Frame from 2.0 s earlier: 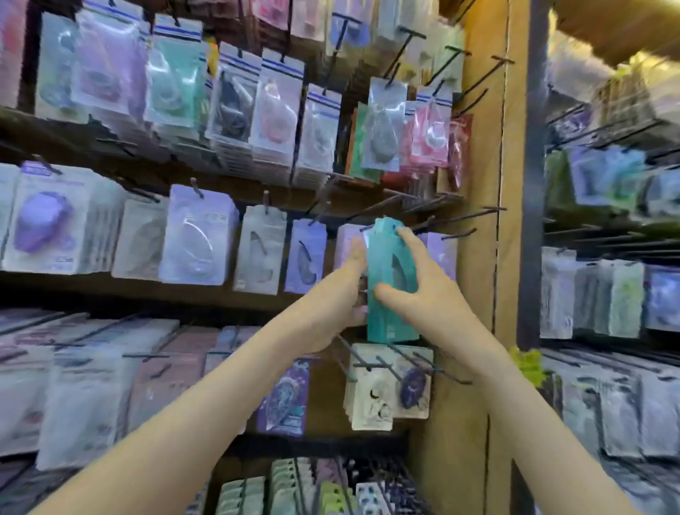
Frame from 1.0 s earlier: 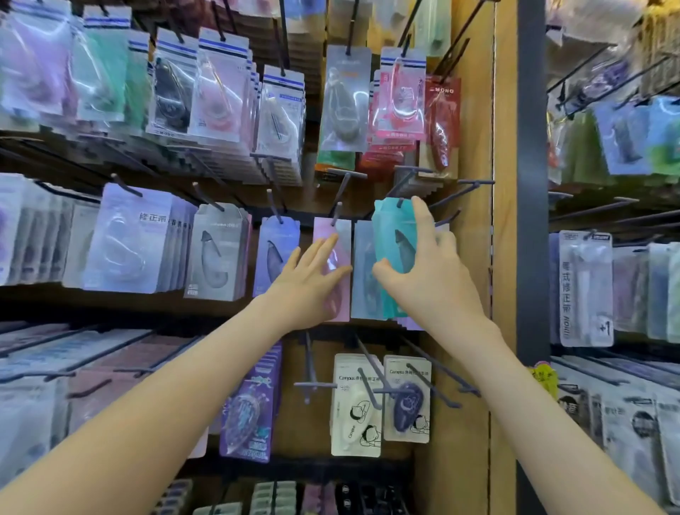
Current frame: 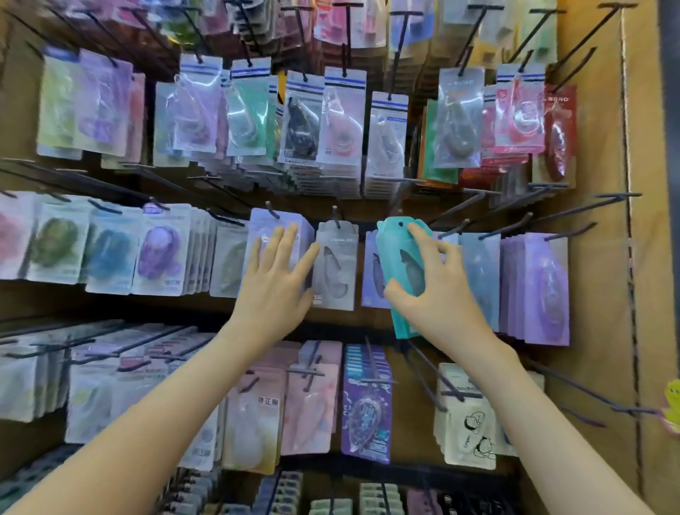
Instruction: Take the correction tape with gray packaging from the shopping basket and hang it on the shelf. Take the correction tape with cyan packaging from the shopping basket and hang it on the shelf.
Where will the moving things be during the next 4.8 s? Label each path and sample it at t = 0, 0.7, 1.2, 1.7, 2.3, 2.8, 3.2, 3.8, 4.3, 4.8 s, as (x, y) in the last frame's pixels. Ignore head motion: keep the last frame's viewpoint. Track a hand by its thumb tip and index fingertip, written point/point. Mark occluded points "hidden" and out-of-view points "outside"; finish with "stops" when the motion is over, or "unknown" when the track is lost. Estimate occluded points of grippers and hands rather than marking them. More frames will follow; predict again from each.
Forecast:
cyan correction tape packs: (403, 274) (409, 249) (424, 265) (433, 256) (403, 267) (383, 266) (387, 279) stops
left hand: (301, 300)/(307, 249) (310, 298)/(312, 259) (331, 282)/(345, 244) (338, 279)/(352, 240) (334, 283)/(347, 245) (340, 297)/(348, 256) (236, 466)/(237, 411) outside unknown
right hand: (388, 277)/(410, 218) (356, 256)/(385, 207) (379, 268)/(396, 210) (388, 249)/(412, 198) (375, 266)/(405, 218) (370, 277)/(389, 235) (250, 449)/(260, 393) outside outside unknown

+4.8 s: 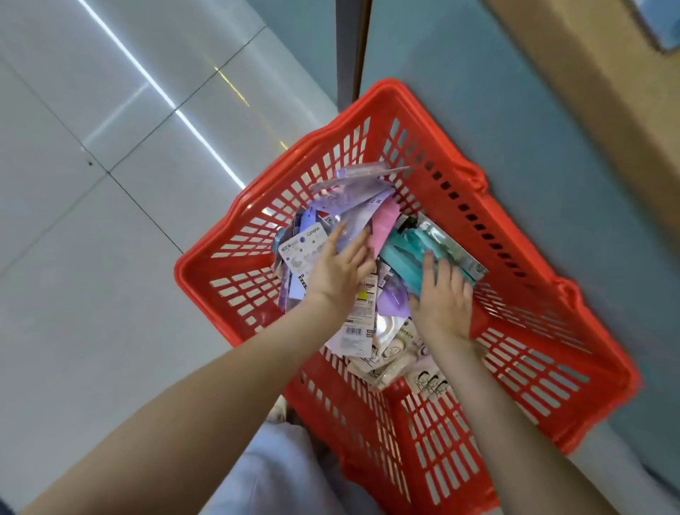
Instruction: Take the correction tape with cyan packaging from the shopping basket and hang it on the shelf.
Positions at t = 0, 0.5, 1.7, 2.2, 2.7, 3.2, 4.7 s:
cyan correction tape packs: (433, 253) (433, 253) (444, 323) hidden hidden hidden hidden
cyan correction tape packs: (404, 263) (404, 263) (378, 302) hidden hidden hidden hidden
left hand: (367, 280)/(378, 240) (405, 286)/(388, 269) (404, 379)/(372, 338) unknown
right hand: (410, 297)/(432, 254) (431, 303)/(441, 286) (467, 428)/(488, 354) unknown

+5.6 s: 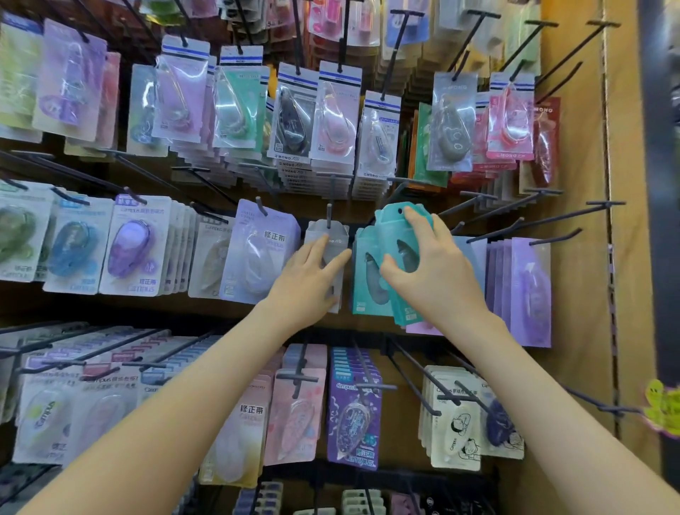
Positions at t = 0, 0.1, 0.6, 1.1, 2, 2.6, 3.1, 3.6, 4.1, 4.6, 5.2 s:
cyan correction tape packs: (405, 260) (403, 261) (382, 269) (387, 268) hidden hidden hidden hidden hidden (358, 268) (358, 268)
gray correction tape packs: hidden hidden hidden hidden hidden hidden hidden hidden outside (259, 487) (334, 248)
left hand: (338, 287)/(347, 240) (334, 287)/(348, 236) (324, 290)/(335, 254) (339, 318)/(335, 280) outside unknown
right hand: (380, 255)/(403, 207) (378, 251)/(401, 203) (360, 260)/(394, 225) (355, 302)/(382, 257) outside unknown

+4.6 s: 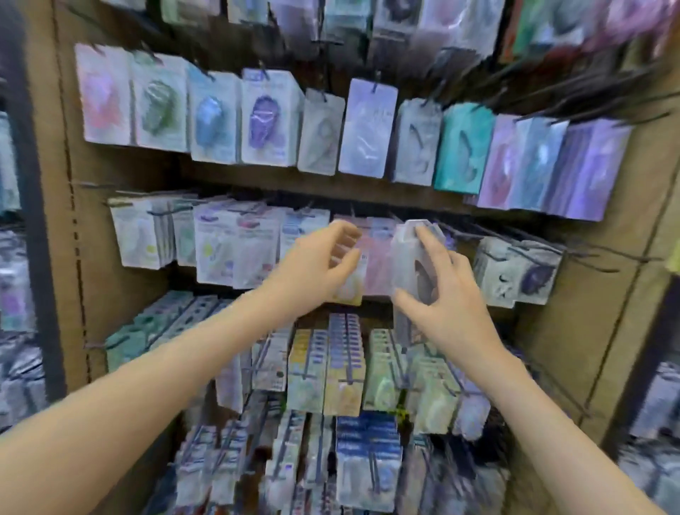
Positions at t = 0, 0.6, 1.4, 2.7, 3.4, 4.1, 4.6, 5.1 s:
gray correction tape packs: (414, 276) (444, 125) (426, 135) hidden hidden hidden hidden hidden
left hand: (356, 251)/(359, 237) (381, 157)/(388, 107) (387, 157)/(389, 105) outside outside outside outside outside
right hand: (392, 284)/(419, 218) (423, 124)/(455, 73) (403, 143)/(439, 92) outside outside outside outside outside/(391, 502)

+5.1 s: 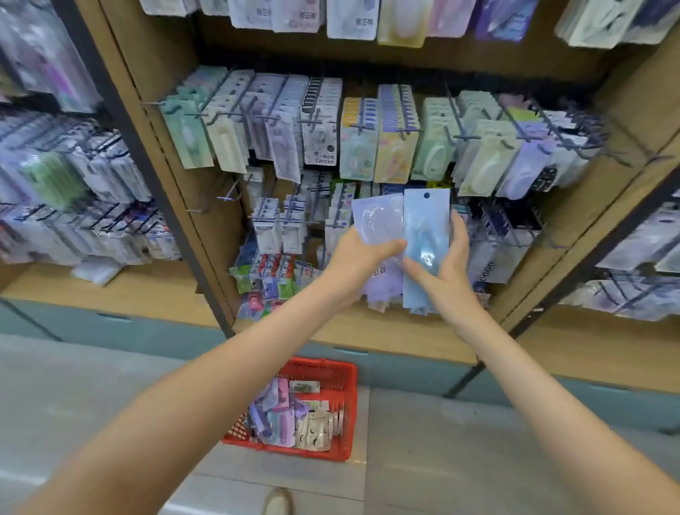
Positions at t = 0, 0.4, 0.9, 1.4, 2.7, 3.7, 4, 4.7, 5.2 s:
light blue correction tape pack: (426, 247) (521, 223) (532, 9) outside outside outside outside stops
lavender correction tape pack: (380, 244) (489, 209) outside outside outside outside outside outside outside
left hand: (401, 248)/(397, 235) (508, 209)/(510, 197) outside outside outside outside outside outside outside
right hand: (397, 256)/(444, 214) (511, 222)/(544, 161) (520, 0)/outside outside outside outside outside outside outside

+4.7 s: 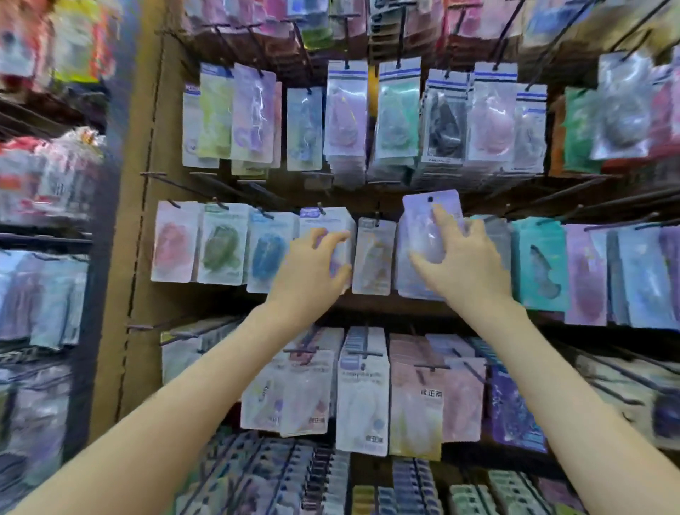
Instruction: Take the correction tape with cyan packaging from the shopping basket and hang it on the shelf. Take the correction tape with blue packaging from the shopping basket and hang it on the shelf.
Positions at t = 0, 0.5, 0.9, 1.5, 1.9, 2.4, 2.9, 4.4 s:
lavender correction tape pack: (433, 236) (429, 249) (421, 251) hidden hidden hidden hidden hidden
left hand: (344, 266)/(342, 241) (336, 269)/(337, 226) (332, 315)/(328, 277) outside unknown
right hand: (415, 245)/(436, 200) (409, 251)/(441, 214) (384, 296)/(418, 243) outside unknown

